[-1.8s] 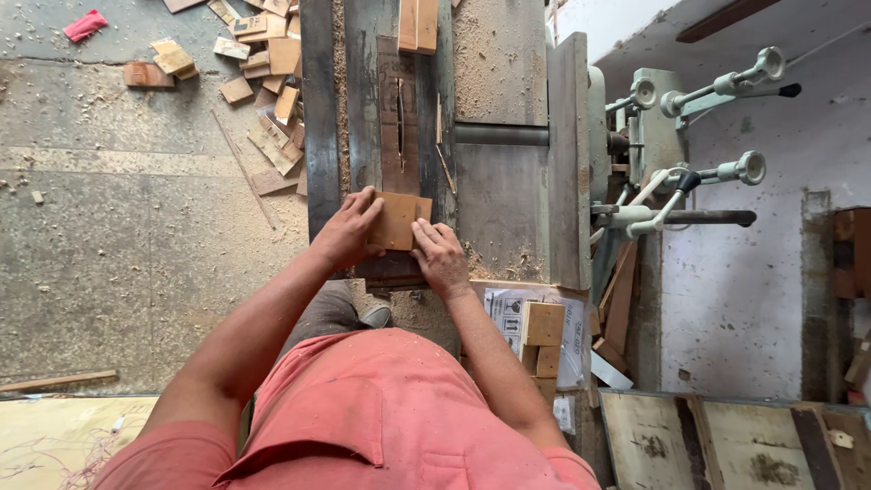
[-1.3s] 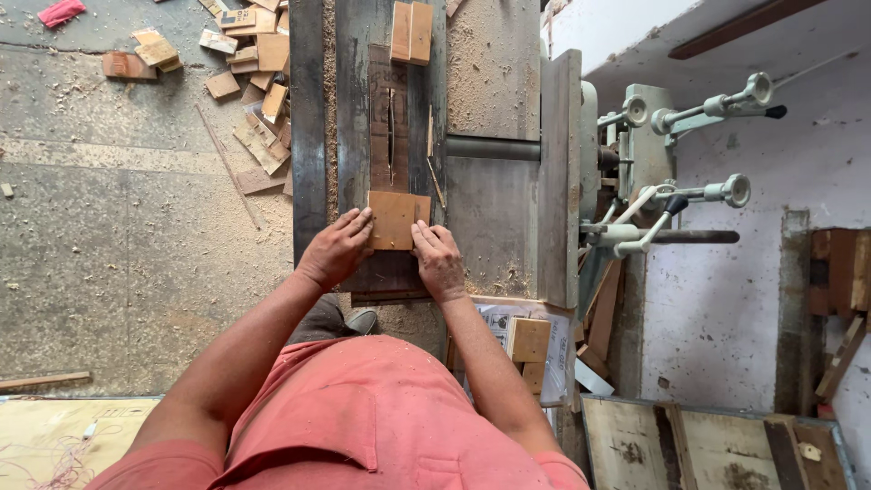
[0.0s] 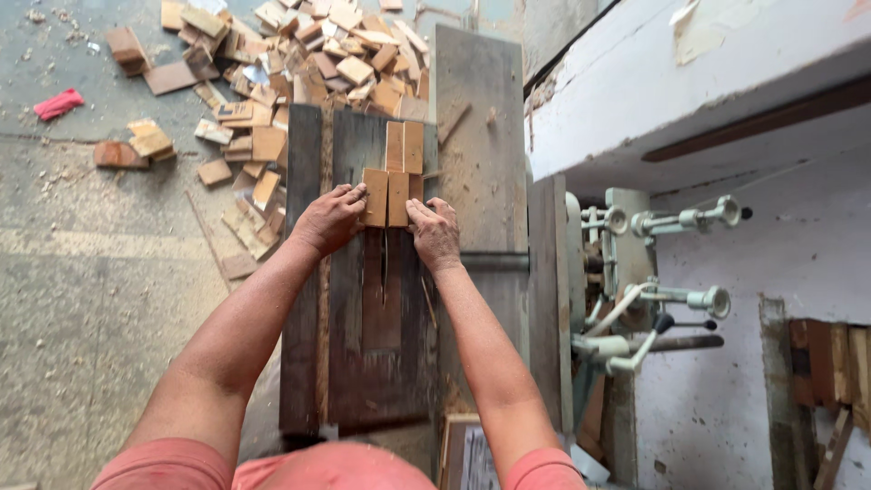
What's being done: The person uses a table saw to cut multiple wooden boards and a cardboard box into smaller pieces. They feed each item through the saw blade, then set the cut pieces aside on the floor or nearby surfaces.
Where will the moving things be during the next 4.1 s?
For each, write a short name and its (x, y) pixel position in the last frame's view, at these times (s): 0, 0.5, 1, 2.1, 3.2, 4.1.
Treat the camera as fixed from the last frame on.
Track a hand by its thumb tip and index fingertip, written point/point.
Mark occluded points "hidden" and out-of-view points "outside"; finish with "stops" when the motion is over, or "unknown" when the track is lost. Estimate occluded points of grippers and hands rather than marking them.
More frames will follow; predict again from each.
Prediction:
long stepped wooden block: (524, 483) outside outside (373, 412) (357, 307) (333, 258)
left hand: (363, 225)/(366, 195) (280, 109)/(267, 78) (205, 439)/(206, 417) (318, 418)/(336, 360) (307, 333)/(314, 270) (304, 292)/(302, 228)
right hand: (409, 226)/(408, 199) (490, 163)/(500, 137) outside (409, 438)/(441, 381) (404, 332)/(410, 284) (433, 227)/(434, 204)

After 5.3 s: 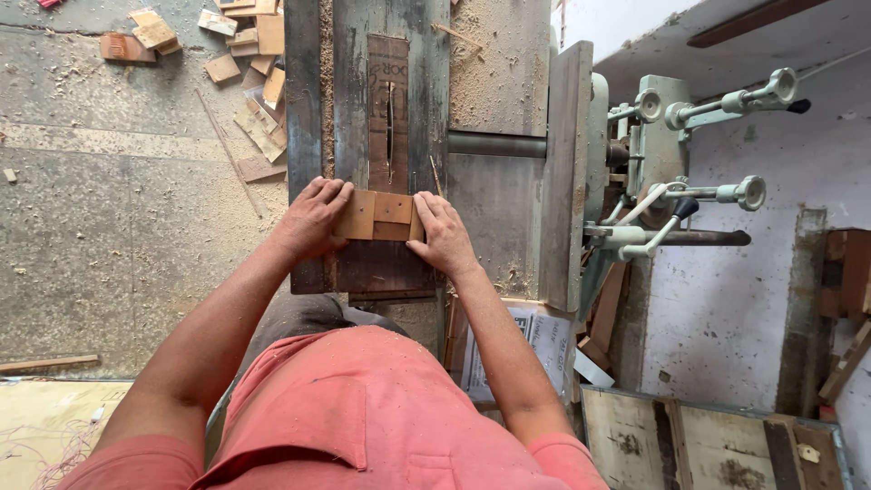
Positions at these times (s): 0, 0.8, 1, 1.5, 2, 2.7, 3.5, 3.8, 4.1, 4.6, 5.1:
long stepped wooden block: (377, 216) (377, 165) (377, 148) (342, 197) (376, 236) (389, 189) (388, 132) (364, 27) hidden hidden hidden
plywood board with fragile label: (517, 354) (517, 354) (517, 354) (517, 354) (517, 354) (517, 354) (517, 354) (517, 354) (517, 354) (495, 351) (489, 350)
left hand: (340, 241)/(348, 182) (338, 193)/(346, 130) (339, 174)/(345, 112) (330, 230)/(327, 163) (345, 269)/(347, 205) (361, 217)/(365, 156) (363, 162)/(365, 96) (358, 66)/outside unknown
right hand: (412, 244)/(420, 194) (409, 193)/(417, 142) (411, 175)/(420, 123) (498, 25)/outside (399, 266)/(410, 212) (413, 218)/(420, 167) (417, 160)/(422, 107) (431, 43)/outside unknown

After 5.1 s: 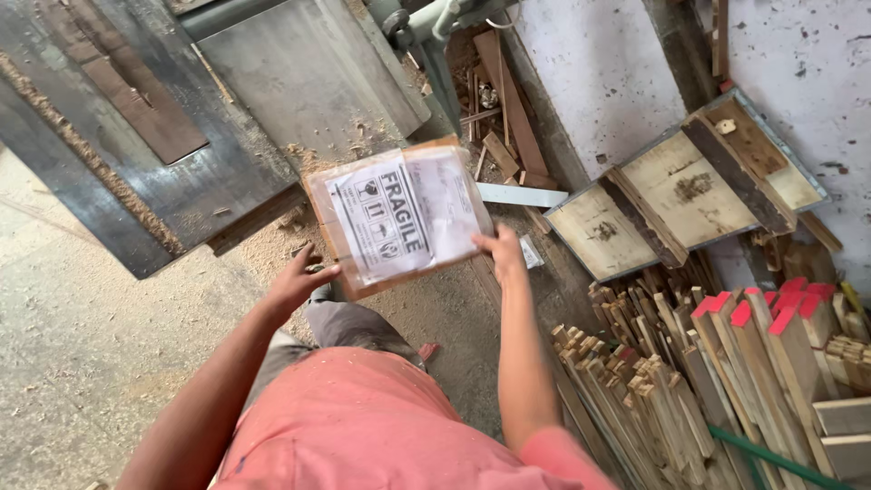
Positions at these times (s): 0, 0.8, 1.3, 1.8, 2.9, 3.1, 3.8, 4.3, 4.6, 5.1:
plywood board with fragile label: (399, 218) (302, 338) (233, 319) (224, 346) (201, 327) (193, 303) (176, 207) (167, 195) (162, 188) (154, 178)
left hand: (335, 268)/(314, 245) (229, 312)/(221, 286) (159, 359)/(140, 323) (144, 404)/(129, 351) (136, 406)/(120, 356) (138, 372)/(118, 324) (125, 246)/(103, 236) (122, 233)/(97, 238) (117, 231)/(95, 234) (112, 224)/(90, 229)
right hand: (468, 234)/(473, 222) (419, 299)/(425, 289) (365, 286)/(367, 279) (356, 301)/(352, 289) (352, 256)/(348, 243) (342, 266)/(331, 253) (286, 211)/(288, 175) (295, 213)/(280, 175) (294, 208)/(279, 175) (285, 198)/(271, 167)

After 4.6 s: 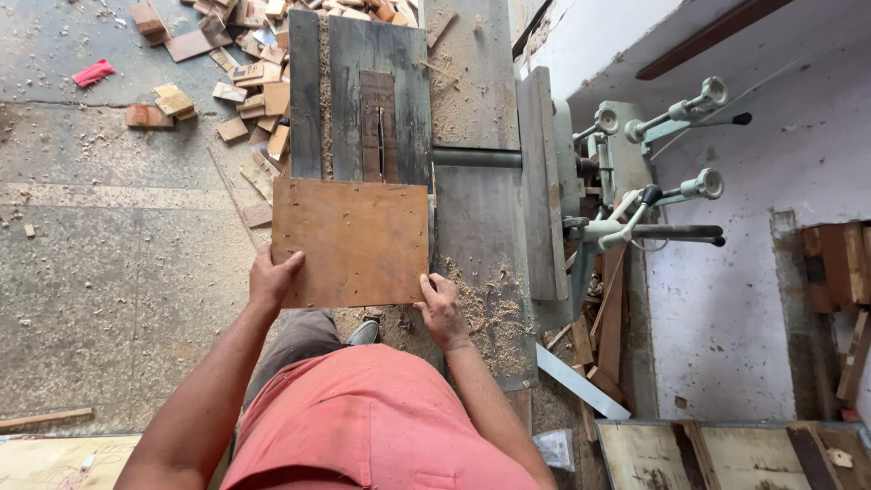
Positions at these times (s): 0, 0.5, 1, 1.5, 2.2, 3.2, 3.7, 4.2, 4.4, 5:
plywood board with fragile label: (350, 242) (350, 234) (348, 210) (347, 173) (345, 134) (300, 135) (294, 155) (339, 291) (372, 296) (381, 276)
plywood strip with plastic scrap: hidden hidden hidden hidden hidden (400, 67) (412, 51) (512, 300) (520, 334) (518, 377)
left hand: (301, 251)/(284, 243) (300, 244)/(282, 238) (301, 218)/(280, 212) (302, 180)/(282, 176) (301, 138)/(282, 132) (263, 145)/(250, 133) (251, 184)/(250, 175) (297, 321)/(295, 307) (334, 321)/(333, 310) (346, 304)/(312, 287)
right hand: (417, 303)/(424, 274) (416, 292)/(423, 266) (415, 270)/(421, 243) (416, 232)/(418, 207) (414, 197)/(415, 174) (409, 94)/(419, 79) (404, 78)/(431, 34) (495, 322)/(532, 287) (501, 357)/(537, 328) (433, 364)/(450, 329)

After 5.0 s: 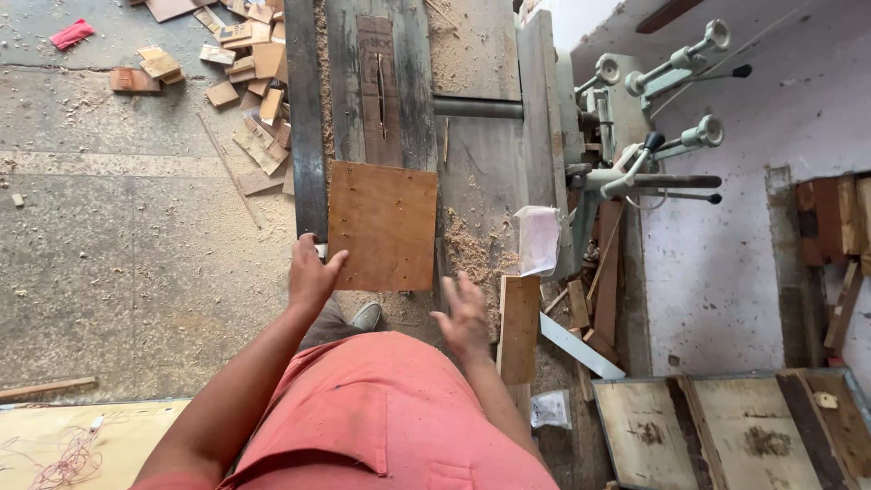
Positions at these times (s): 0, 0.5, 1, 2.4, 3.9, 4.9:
plywood board with fragile label: (382, 227) (386, 214) (390, 190) (380, 78) outside (369, 240)
plywood strip: hidden hidden hidden hidden (412, 8) (538, 312)
left hand: (348, 255)/(314, 238) (346, 276)/(348, 240) (353, 254)/(352, 215) (351, 143)/(350, 101) (370, 30)/outside (328, 265)/(349, 233)
right hand: (436, 314)/(453, 278) (422, 280)/(430, 245) (427, 252)/(433, 219) (419, 140)/(422, 110) (380, 5)/outside (513, 326)/(547, 297)

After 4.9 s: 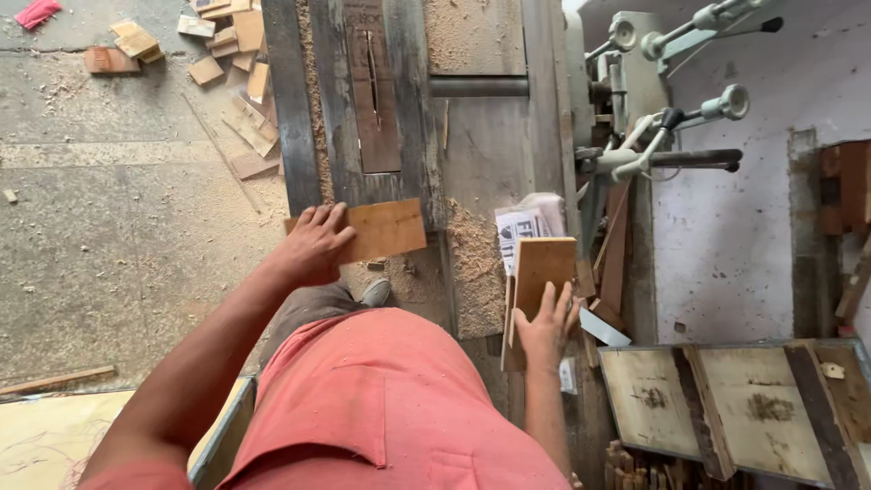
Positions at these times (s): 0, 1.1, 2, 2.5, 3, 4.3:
plywood board with fragile label: (365, 233) (359, 165) (350, 100) (297, 101) (352, 199) (371, 127)
plywood strip: (542, 295) (542, 272) stops
small plywood offcut: hidden hidden hidden (394, 41) outside outside
left hand: (325, 260)/(344, 226) (324, 199)/(318, 134) (311, 133)/(308, 65) (286, 144)/(263, 69) (330, 234)/(324, 189) (339, 160)/(337, 106)
right hand: (516, 311)/(550, 282) (417, 187)/(413, 154) (409, 125)/(406, 93) (408, 63)/(404, 34) (431, 59)/(428, 45) (414, 151)/(411, 122)

